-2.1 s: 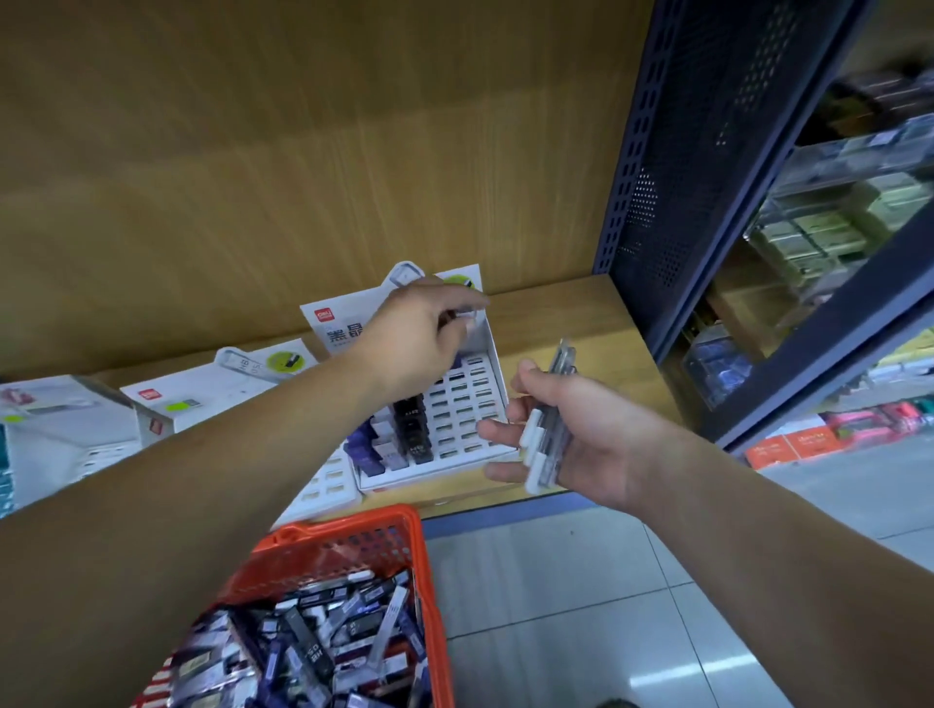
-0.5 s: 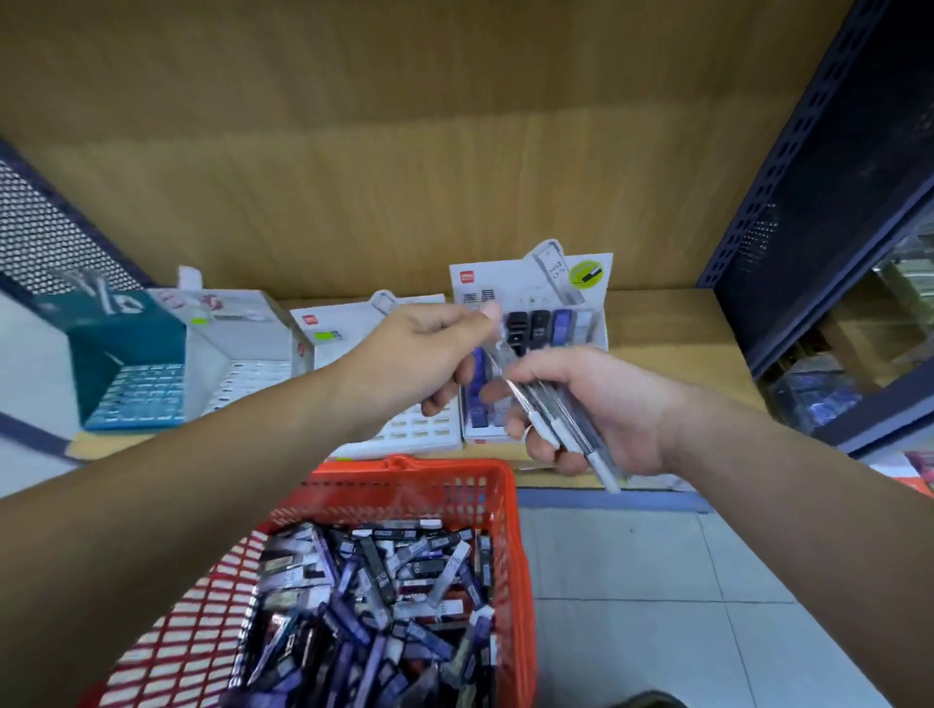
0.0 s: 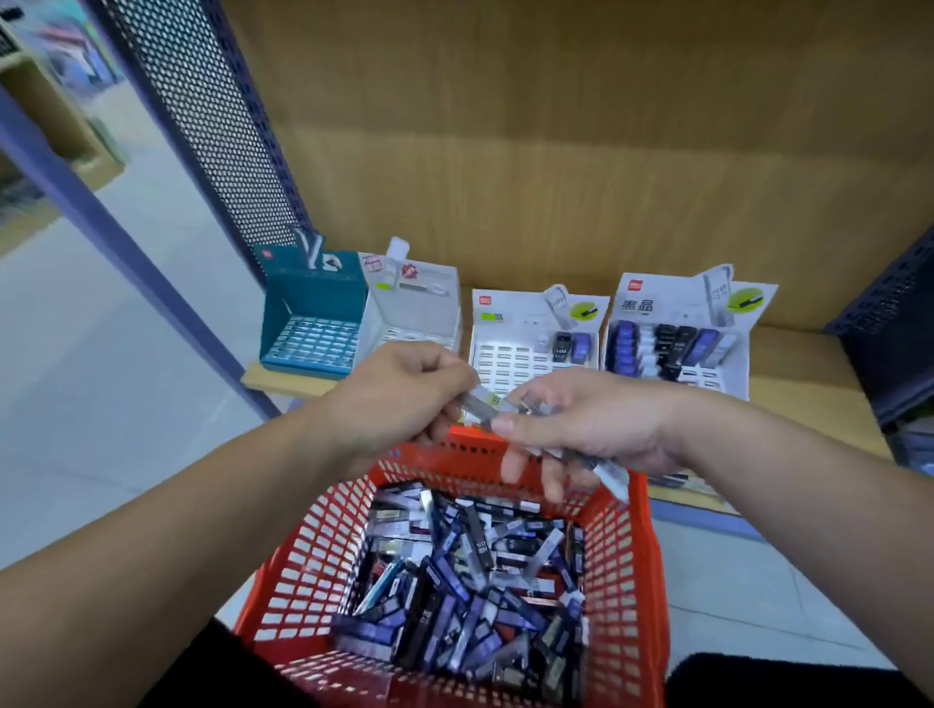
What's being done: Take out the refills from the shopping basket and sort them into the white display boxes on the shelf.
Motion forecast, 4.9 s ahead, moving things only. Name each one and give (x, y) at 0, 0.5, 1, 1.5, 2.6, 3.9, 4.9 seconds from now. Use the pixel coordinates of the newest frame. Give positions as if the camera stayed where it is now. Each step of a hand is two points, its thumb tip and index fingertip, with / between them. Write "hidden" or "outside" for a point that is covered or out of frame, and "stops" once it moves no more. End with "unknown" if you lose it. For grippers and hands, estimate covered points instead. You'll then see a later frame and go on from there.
white-capped refill case: (499, 410) (471, 359) (441, 325) (412, 344) (398, 317) stops
white-capped refill case: hidden hidden (387, 330) (379, 373) (383, 373) (388, 325) (395, 319)
translucent HB refill case: (598, 470) (542, 390) hidden hidden hidden hidden hidden
left hand: (468, 376)/(470, 393) (438, 384)/(453, 366) (381, 339)/(381, 358) (368, 381)/(364, 392) (375, 381)/(369, 394) (378, 348)/(368, 337) (385, 382)/(368, 355)
right hand: (490, 428)/(501, 442) (485, 314)/(497, 332) (456, 294)/(459, 296) (419, 327)/(422, 322) (405, 304)/(398, 302) (394, 306)/(394, 297) (409, 309)/(400, 303)

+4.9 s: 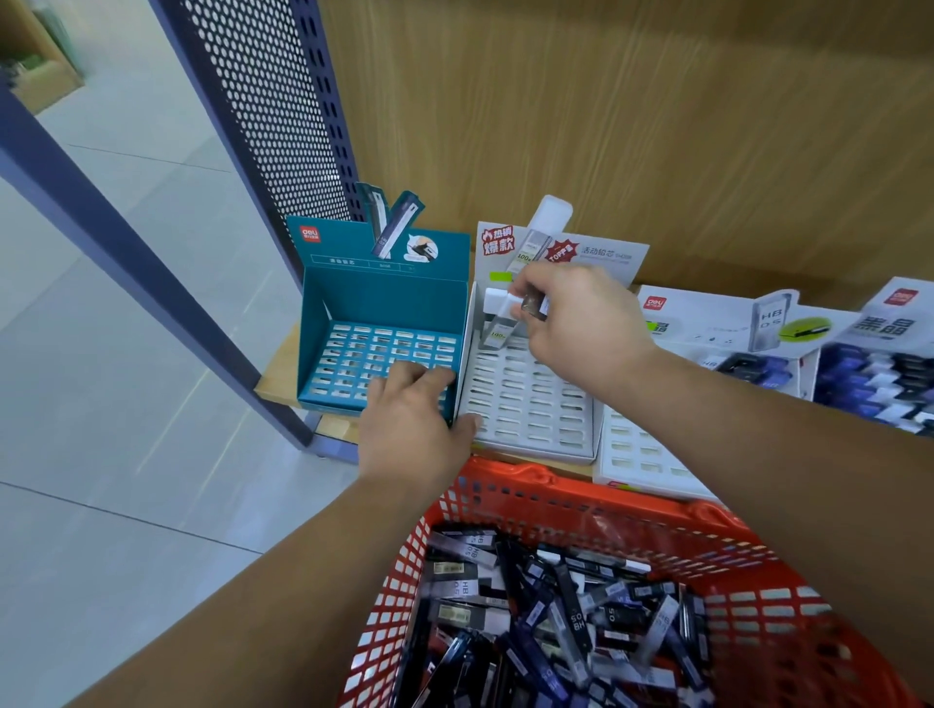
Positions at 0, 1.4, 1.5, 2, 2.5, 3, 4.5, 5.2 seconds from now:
white-capped refill case: hidden (481, 342) (482, 343) (477, 319) (491, 336) (502, 326) (494, 335) (494, 335)
translucent HB refill case: hidden (573, 348) (567, 359) (570, 318) (611, 326) (691, 336) (703, 369) (700, 368)
left hand: (476, 412)/(446, 367) (473, 331)/(480, 329) (497, 341)/(487, 338) (475, 288)/(477, 314) (492, 324)/(497, 318) (495, 322)/(495, 333) (658, 456)/(660, 415) (514, 699)/(479, 662)
right hand: (526, 308)/(512, 298) (588, 339)/(573, 307) (586, 344)/(569, 329) (583, 342)/(570, 355) (618, 344)/(620, 341) (724, 330)/(731, 315) (730, 374)/(734, 367) (560, 661)/(593, 581)

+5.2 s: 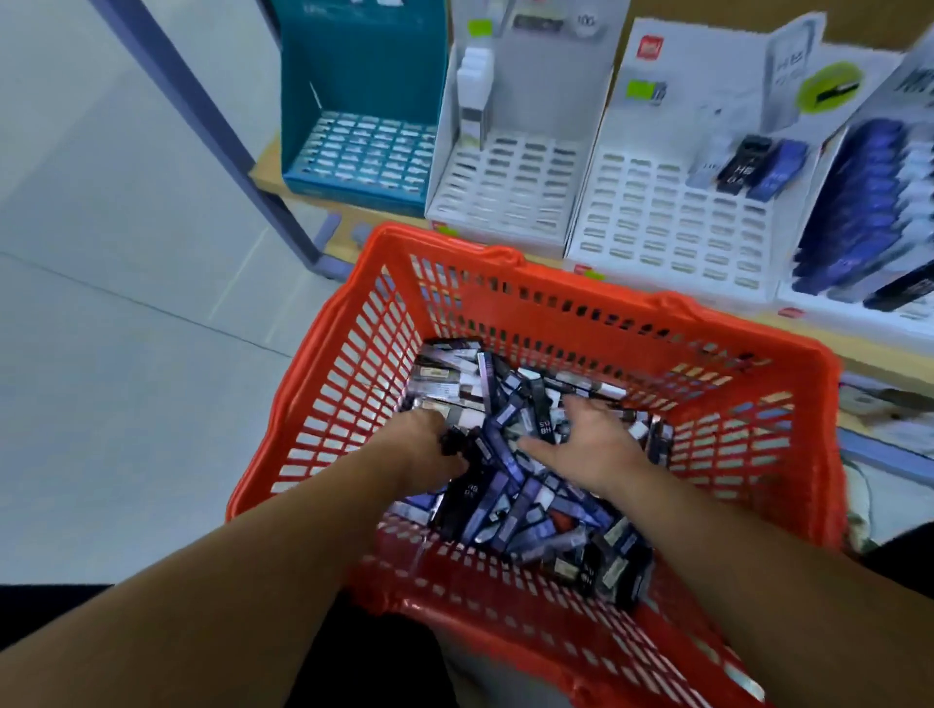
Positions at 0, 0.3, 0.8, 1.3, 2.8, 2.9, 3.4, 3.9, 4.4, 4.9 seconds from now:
bunch of assorted refill cases: hidden hidden (470, 479) (491, 470) (601, 59) (658, 58) (773, 27) (711, 39) (658, 85) (671, 136)
black HB refill case: hidden hidden hidden (613, 389) outside outside outside outside (869, 76) (804, 125)
translucent HB refill case: hidden hidden hidden (595, 489) outside outside outside outside hidden hidden
translucent HB refill case: hidden hidden hidden hidden hidden hidden hidden hidden (687, 117) (714, 143)
blue HB refill case: hidden hidden hidden (595, 451) outside outside outside outside outside hidden
left hand: (467, 461)/(445, 439) (476, 515)/(454, 451) (481, 522)/(459, 476) (522, 498)/(471, 449) (747, 43)/(699, 79) (808, 34)/(744, 97) (876, 48)/(812, 83) (791, 62)/(791, 62) (763, 54)/(727, 91) (727, 145)/(721, 153)
right hand: (513, 438)/(563, 393) (478, 441)/(545, 381) (499, 442)/(521, 402) (581, 409)/(584, 410) (758, 202)/(808, 224) (760, 210)/(813, 226) (885, 129)/(893, 150) outside (839, 102)/(860, 84) (784, 146)/(786, 140)

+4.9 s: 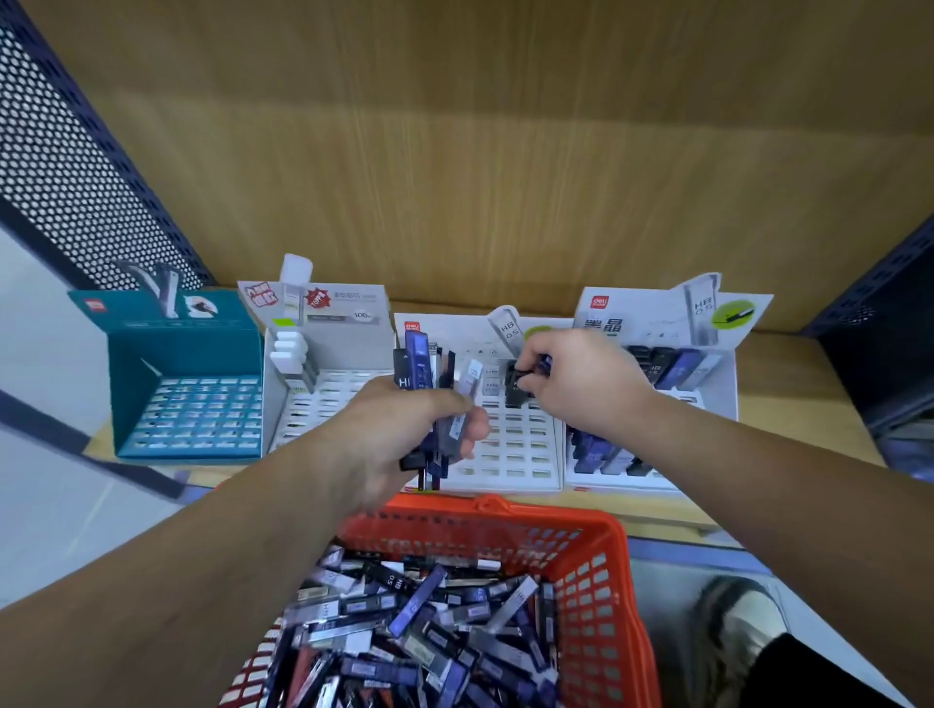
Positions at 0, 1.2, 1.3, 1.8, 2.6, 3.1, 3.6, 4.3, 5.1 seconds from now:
bunch of assorted refill cases: (429, 404) (472, 414) (478, 413) (474, 382) (572, 392) (583, 407) (583, 405) (593, 404) (620, 411)
translucent HB refill case: hidden (548, 375) (546, 371) (558, 388) (713, 366) (704, 380) (705, 380) (725, 384) (725, 384)
translucent HB refill case: (461, 404) hidden hidden hidden (591, 414) (603, 426) (608, 421) (640, 426) (734, 389)
blue HB refill case: hidden (549, 334) (543, 333) (600, 340) (755, 347) (745, 365) (739, 362) (771, 355) (785, 359)
left hand: (468, 408)/(471, 406) (539, 407)/(521, 408) (541, 413)/(532, 409) (529, 401)/(517, 385) (623, 378)/(614, 388) (643, 405)/(623, 408) (653, 394)/(617, 390) (664, 414)/(626, 400) (675, 409)/(670, 421)
right hand: (526, 376)/(525, 374) (571, 241)/(550, 289) (569, 244)/(546, 291) (547, 361)/(557, 372) (718, 353)/(721, 339) (717, 369)/(713, 362) (722, 365)/(713, 355) (714, 356)/(728, 370) (747, 369)/(749, 367)

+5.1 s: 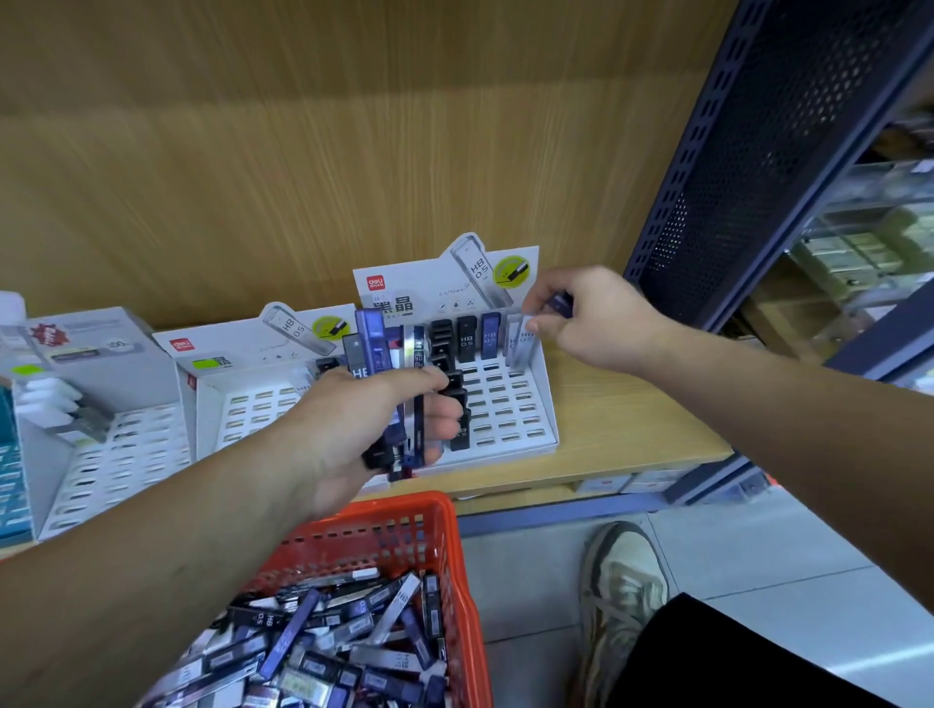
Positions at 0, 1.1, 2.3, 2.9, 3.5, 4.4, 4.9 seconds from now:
bunch of assorted refill cases: (390, 387) (384, 374) (342, 328) (365, 375) (266, 371) (171, 378) (204, 415)
translucent HB refill case: (524, 343) hidden hidden (511, 364) hidden hidden hidden
black HB refill case: hidden (506, 356) (475, 339) (471, 343) hidden hidden hidden
blue HB refill case: (560, 304) (516, 313) (501, 298) (444, 317) (381, 338) (257, 372) (335, 363)
left hand: (441, 374)/(447, 387) (437, 369)/(438, 384) (389, 331)/(389, 334) (396, 391)/(397, 393) (320, 376)/(307, 389) (236, 372)/(221, 369) (252, 410)/(254, 408)
right hand: (532, 321)/(533, 318) (479, 271)/(467, 272) (465, 324)/(439, 297) (475, 332)/(467, 320) (356, 262)/(354, 303) (247, 392)/(249, 365) (334, 350)/(327, 342)

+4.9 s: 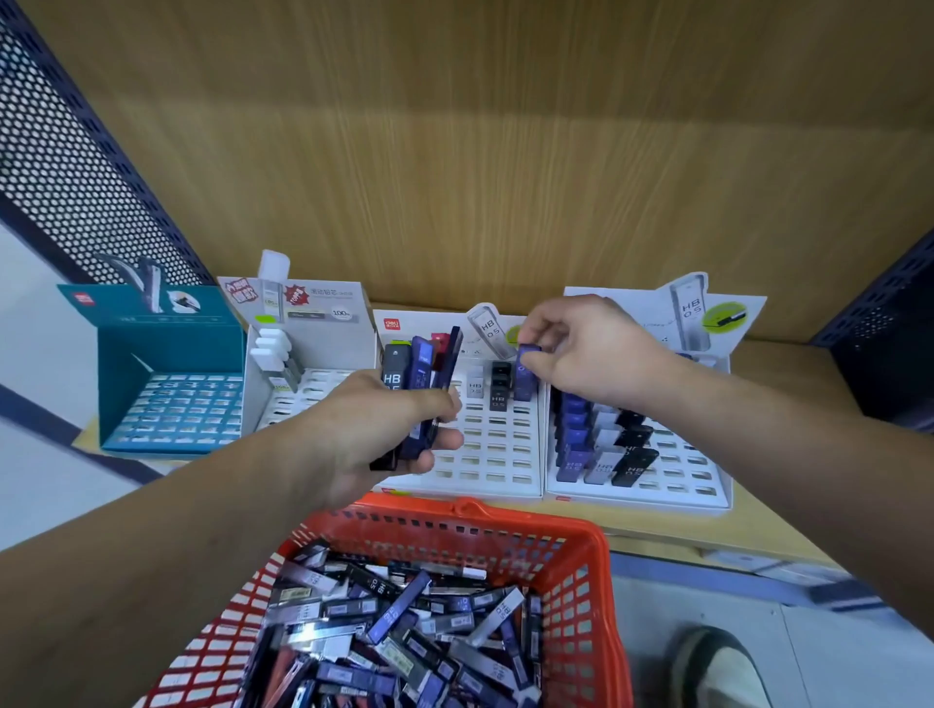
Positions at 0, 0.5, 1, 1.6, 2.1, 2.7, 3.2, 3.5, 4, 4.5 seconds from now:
bunch of assorted refill cases: (417, 397) (416, 398) (447, 415) (455, 414) (452, 433) (370, 424) (364, 424) (369, 424) (389, 428) (410, 445)
blue HB refill case: (525, 372) (523, 386) (520, 396) (520, 396) (520, 396) (520, 396) (520, 396) (520, 396) (520, 396) hidden
translucent HB refill case: hidden hidden hidden (458, 398) (476, 369) (465, 386) (474, 384) (467, 390) (467, 396) hidden
left hand: (461, 403)/(455, 400) (451, 404)/(459, 403) (481, 432)/(481, 414) (488, 430)/(498, 425) (465, 466)/(472, 455) (383, 443)/(393, 439) (381, 440)/(391, 432) (386, 441)/(395, 436) (411, 446)/(421, 438) (431, 467)/(439, 451)
right hand: (527, 359)/(525, 351) (529, 382)/(527, 384) (484, 324)/(482, 360) (476, 358)/(479, 347) (496, 337)/(500, 343) (466, 376)/(469, 381) (486, 370)/(492, 376) (476, 376)/(482, 383) (458, 330)/(460, 351) (389, 411)/(390, 414)

